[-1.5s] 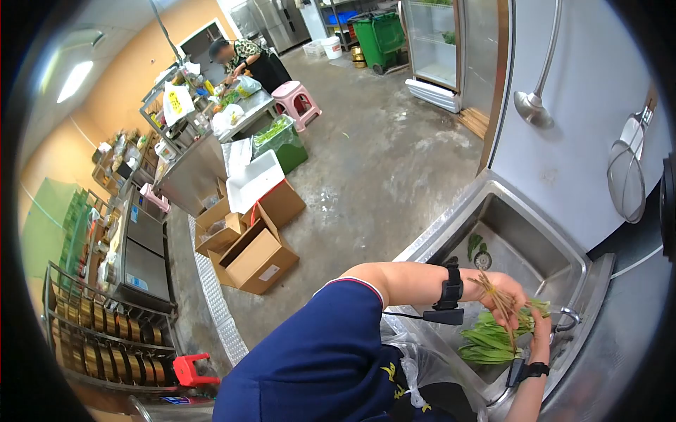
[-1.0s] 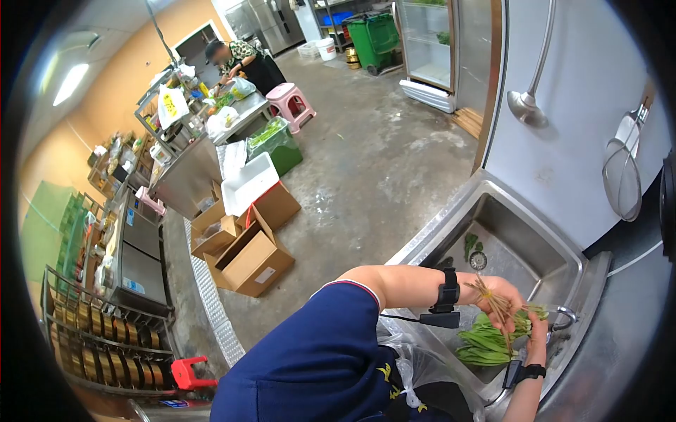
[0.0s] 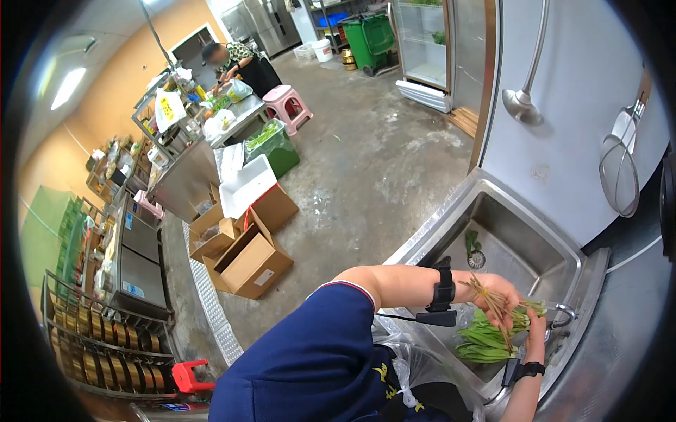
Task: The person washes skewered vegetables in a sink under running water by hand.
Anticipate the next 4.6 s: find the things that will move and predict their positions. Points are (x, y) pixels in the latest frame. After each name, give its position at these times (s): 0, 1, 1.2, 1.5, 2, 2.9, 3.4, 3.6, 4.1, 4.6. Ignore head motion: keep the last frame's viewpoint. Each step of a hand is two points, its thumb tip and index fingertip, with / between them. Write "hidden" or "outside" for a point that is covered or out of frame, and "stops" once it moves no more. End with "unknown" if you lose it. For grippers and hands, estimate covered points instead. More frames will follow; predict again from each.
bunch of skewered leafy greens: (502, 326) (502, 325) (503, 325) (502, 325) (500, 325) (498, 314) (499, 312) (501, 312) (510, 295) (502, 301)
left hand: (508, 308)/(523, 306) (508, 310)/(525, 309) (510, 311)/(525, 309) (508, 311)/(522, 309) (508, 311)/(523, 308) (512, 300)/(518, 306) (512, 294)/(521, 299) (510, 293)/(518, 298) (505, 288)/(515, 283) (497, 301)/(505, 285)
right hand: (530, 307)/(531, 301) (529, 309)/(533, 302) (531, 309)/(534, 302) (531, 307)/(534, 302) (529, 307)/(533, 301) (528, 308)/(526, 303) (527, 305)/(526, 305) (530, 303)/(529, 303) (550, 315)/(543, 314) (510, 297)/(509, 293)

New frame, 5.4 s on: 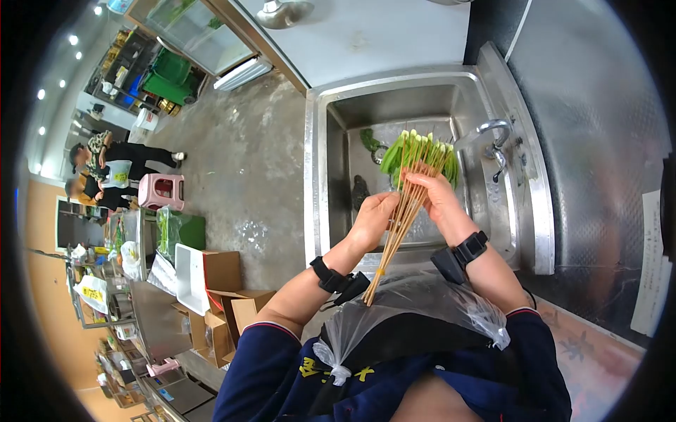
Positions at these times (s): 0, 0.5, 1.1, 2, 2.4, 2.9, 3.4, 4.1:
bunch of skewered leafy greens: (414, 181) (416, 165) (444, 182) (421, 173) (417, 173) (436, 178) (431, 173) (436, 166)
left hand: (396, 192)/(408, 201) (392, 200)/(398, 206) (395, 191)/(389, 206) (391, 200)/(390, 215) (396, 206)/(395, 219) (409, 209)/(406, 222) (408, 210)/(404, 224) (412, 207)/(410, 217)
right hand: (410, 171)/(408, 164) (407, 162)/(408, 153) (448, 176)/(440, 173) (435, 163)/(425, 160) (431, 170)/(429, 169) (442, 175)/(438, 175) (449, 168)/(445, 169) (456, 161)/(450, 163)

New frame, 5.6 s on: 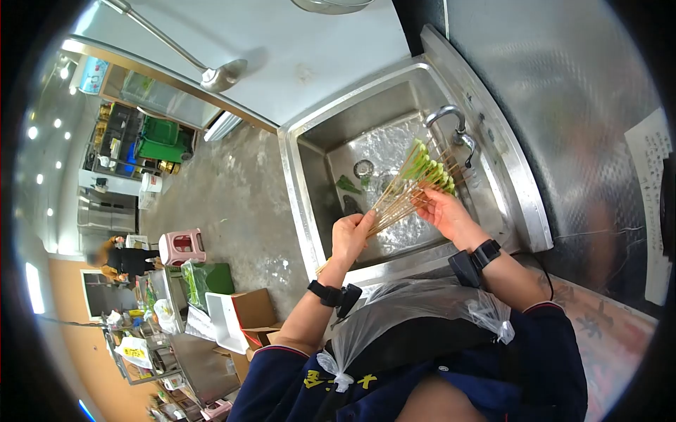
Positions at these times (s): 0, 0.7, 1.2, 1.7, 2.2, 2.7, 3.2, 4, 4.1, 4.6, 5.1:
bunch of skewered leafy greens: (409, 188) (384, 144) (401, 178) (397, 168) (402, 173) (397, 167) (393, 148) (392, 191) (398, 192) (413, 189) (403, 181)
left hand: (373, 209)/(371, 227) (351, 169)/(342, 186) (353, 177)/(336, 191) (347, 162)/(332, 184) (354, 167)/(335, 185) (349, 167)/(334, 188) (366, 186)/(365, 194) (400, 189)/(415, 192) (410, 195)/(424, 200) (440, 198)/(448, 200) (441, 186)/(447, 200)
right hand: (430, 187)/(421, 184) (445, 193)/(435, 193) (457, 200)/(447, 200) (460, 201)/(451, 201) (461, 199)/(452, 200) (479, 179)/(472, 179) (479, 174)/(476, 171) (469, 161)/(467, 165) (470, 159)/(468, 164) (469, 156)/(466, 162) (433, 186)/(420, 168)

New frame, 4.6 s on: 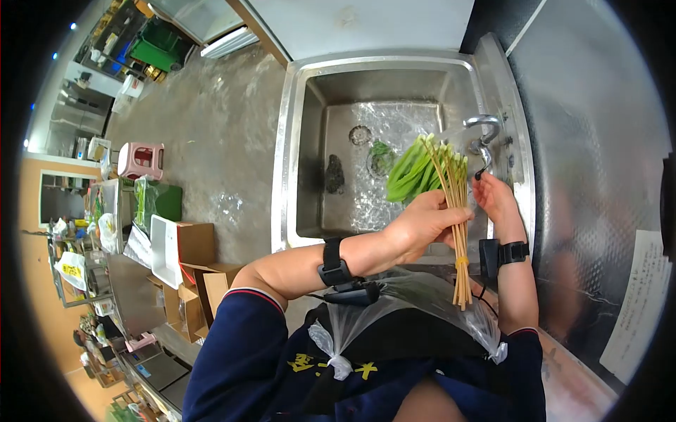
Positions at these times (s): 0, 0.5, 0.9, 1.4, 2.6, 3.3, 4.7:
bunch of skewered leafy greens: (441, 185) (433, 172) (433, 154) (453, 157) (447, 151) (447, 151) (434, 138)
left hand: (470, 206)/(470, 209) (481, 196)/(474, 211) (439, 182)/(433, 190) (413, 163)/(407, 158) (421, 149)/(418, 144) (410, 143)/(399, 132) (408, 163)/(394, 160)
right hand: (484, 170)/(479, 174) (458, 189)/(453, 165) (498, 165)/(490, 157) (525, 161)/(514, 154) (503, 156)/(496, 151) (499, 152)/(492, 145) (451, 115)/(451, 115)

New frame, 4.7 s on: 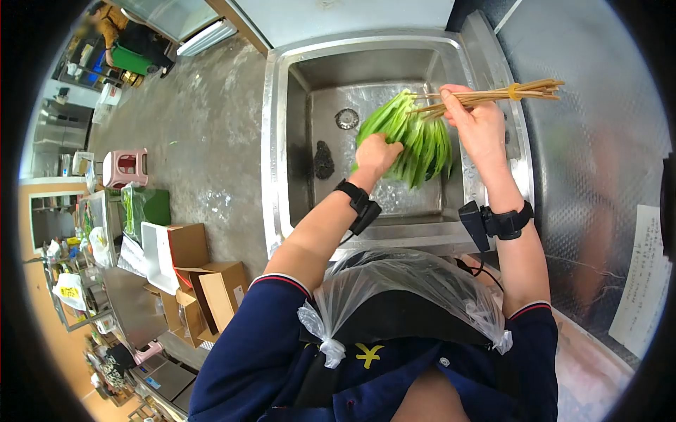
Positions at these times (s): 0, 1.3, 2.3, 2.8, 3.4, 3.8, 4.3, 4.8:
bunch of skewered leafy greens: (428, 116) (428, 103) (418, 104) (423, 106) (421, 109) (421, 101) stops
left hand: (401, 143)/(386, 141) (401, 126)/(379, 109) (410, 151)/(394, 141) (415, 154)/(413, 139) (426, 153)/(423, 145) (436, 141)/(424, 129) (444, 140)/(424, 120) (441, 140)/(416, 125)
right hand: (447, 92)/(446, 92) (447, 69)/(448, 71) (445, 67)/(445, 69) (458, 69)/(455, 72) (460, 76)/(460, 76) stops

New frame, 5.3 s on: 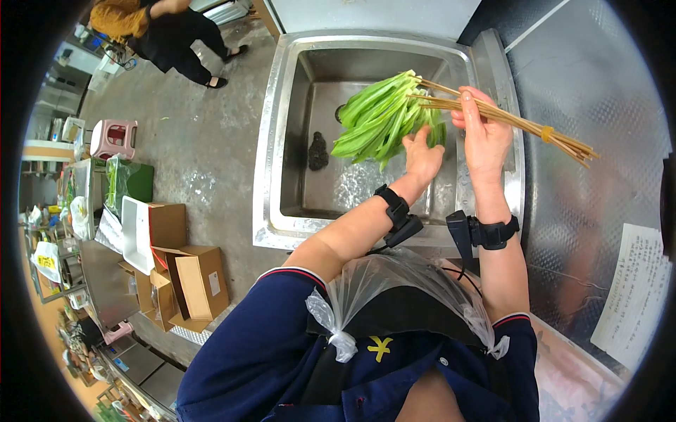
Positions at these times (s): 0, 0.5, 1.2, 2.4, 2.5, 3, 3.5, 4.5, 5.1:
bunch of skewered leafy greens: (425, 105) (399, 133) (383, 137) (396, 136) (395, 135) (385, 133) (383, 130) (405, 145) (420, 173)
left hand: (438, 145)/(423, 126) (410, 123)/(421, 125) (402, 120)/(414, 128) (413, 112)/(424, 124) (415, 114)/(425, 124) (412, 122)/(418, 126) (408, 123)/(415, 124) (416, 156)/(421, 141) (426, 182)/(433, 174)
right hand: (468, 93)/(463, 88) (417, 165)/(413, 143) (435, 139)/(438, 130) (432, 135)/(440, 122) (431, 134)/(436, 122) (433, 136)/(430, 127) (435, 125)/(433, 114) (469, 164)/(471, 164) (490, 147)/(479, 147)

